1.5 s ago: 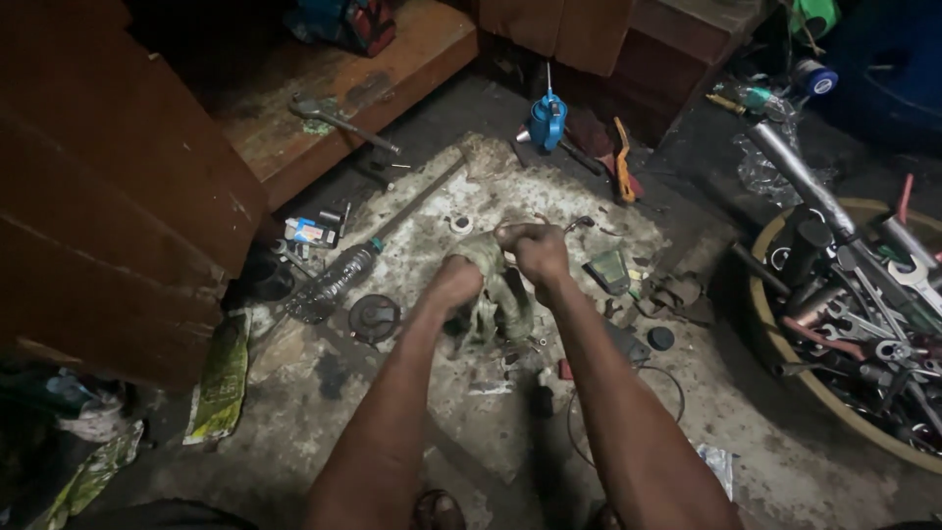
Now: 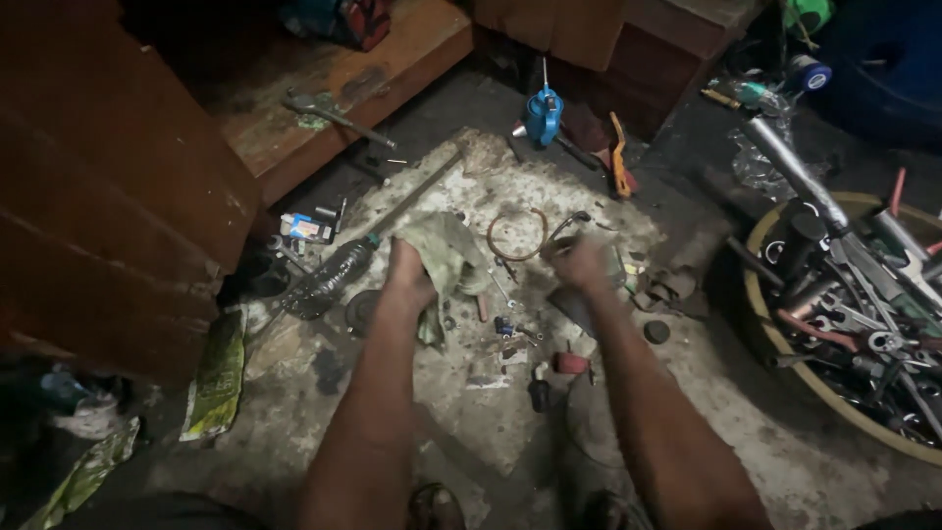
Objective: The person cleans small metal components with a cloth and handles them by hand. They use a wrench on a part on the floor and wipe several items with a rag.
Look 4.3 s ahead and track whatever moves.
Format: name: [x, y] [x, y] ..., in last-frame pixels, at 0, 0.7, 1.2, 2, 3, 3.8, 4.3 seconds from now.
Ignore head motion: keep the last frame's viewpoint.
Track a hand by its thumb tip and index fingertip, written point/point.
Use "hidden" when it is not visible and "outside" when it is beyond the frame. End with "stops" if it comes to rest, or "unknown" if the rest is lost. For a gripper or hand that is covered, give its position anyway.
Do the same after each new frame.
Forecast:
pale green rag: [445, 262] [439, 277] [456, 272] [457, 262] [481, 276] [439, 226] [421, 262]
small silver wrench: [500, 290] [500, 290] [503, 258] [488, 232] [510, 250] hidden hidden
left hand: [422, 217]/[447, 218] [403, 240]/[438, 241] [446, 243]/[465, 244] [452, 217]/[466, 220] [467, 257]/[469, 253] [423, 194]/[446, 194] [387, 209]/[417, 217]
right hand: [552, 264]/[553, 254] [500, 306]/[512, 297] [503, 252]/[515, 242] [505, 258]/[511, 232] [522, 233]/[522, 233] [775, 210]/[755, 213] [541, 318]/[552, 315]

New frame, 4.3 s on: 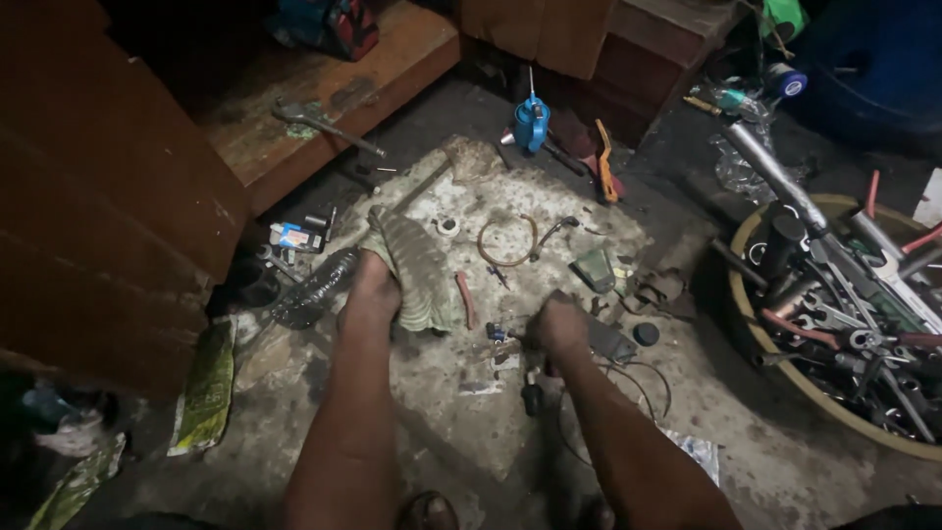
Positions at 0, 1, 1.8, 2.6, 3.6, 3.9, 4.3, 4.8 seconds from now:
pale green rag: [414, 269] [454, 295] [460, 277] [461, 261] [399, 285] [352, 254] [299, 285] [272, 287]
slim metal bit: [331, 219] [331, 219] [331, 219] [331, 219] [331, 219] [331, 219] [333, 182] hidden
left hand: [379, 216]/[409, 224] [465, 251]/[458, 236] [453, 244]/[457, 240] [423, 222]/[446, 226] [341, 250]/[375, 224] [263, 227]/[300, 198] [207, 276]/[245, 249] [186, 271]/[224, 254]
right hand: [534, 324]/[545, 321] [487, 254]/[495, 223] [485, 242]/[489, 228] [702, 162]/[698, 160] [422, 259]/[439, 254] [380, 215]/[387, 193] [336, 199]/[334, 173] [292, 220]/[305, 206]

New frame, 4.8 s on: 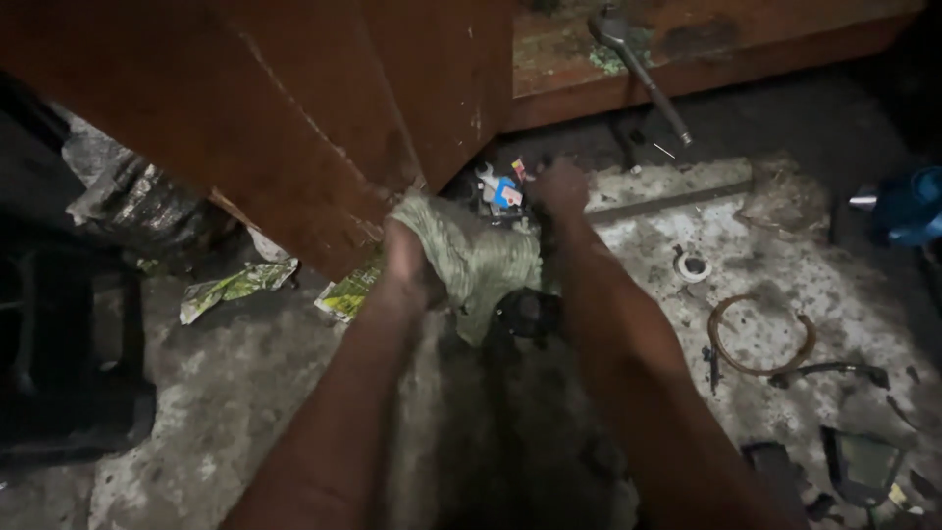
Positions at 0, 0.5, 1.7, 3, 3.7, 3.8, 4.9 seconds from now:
pale green rag: [474, 261] [445, 259] [696, 320] [749, 377] [714, 412] [709, 413] [683, 354]
metal socket: hidden hidden hidden [812, 460] [858, 512] [844, 486] hidden
left hand: [411, 199]/[452, 202] [381, 204]/[415, 202] [676, 222]/[697, 233] [763, 360]/[778, 373] [726, 369]/[731, 370] [733, 372]/[746, 386] [680, 294]/[698, 305]
right hand: [524, 179]/[544, 168] [513, 173]/[528, 176] [741, 339]/[743, 326] [803, 409]/[779, 418] [842, 456]/[835, 451] [868, 456]/[860, 451] [703, 465]/[736, 460]

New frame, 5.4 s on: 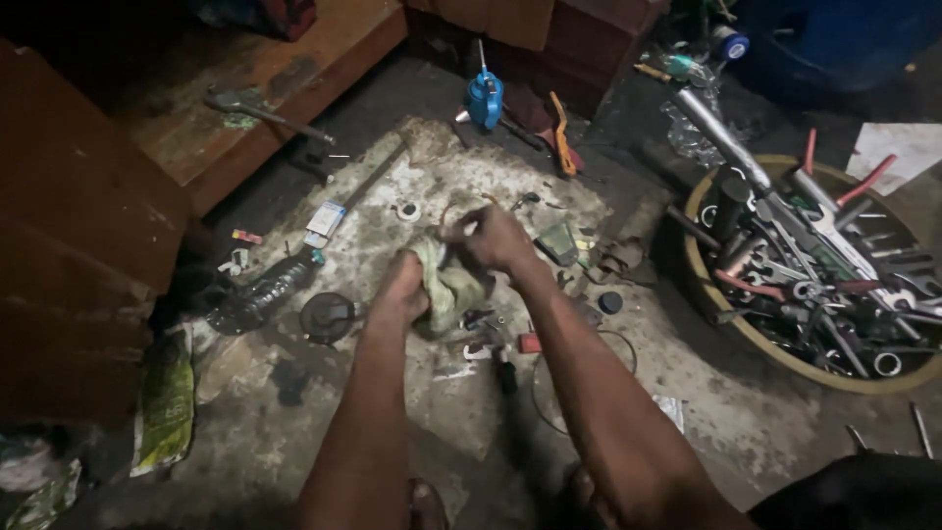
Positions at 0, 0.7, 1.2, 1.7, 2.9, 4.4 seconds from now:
pale green rag: [446, 281] [450, 290] [434, 252] [407, 254] [436, 243] [463, 236]
larger open-ended wrench: [463, 298] [463, 298] [463, 298] [463, 298] [453, 253] [487, 202]
left hand: [432, 235]/[447, 240] [430, 256]/[430, 250] [395, 223]/[421, 212] [364, 220]/[389, 212] [435, 221]/[449, 224] [457, 193]/[467, 197]
right hand: [447, 235]/[462, 237] [459, 237]/[454, 241] [702, 185]/[684, 151] [476, 280]/[490, 276] [456, 253]/[456, 251] [498, 191]/[507, 186]

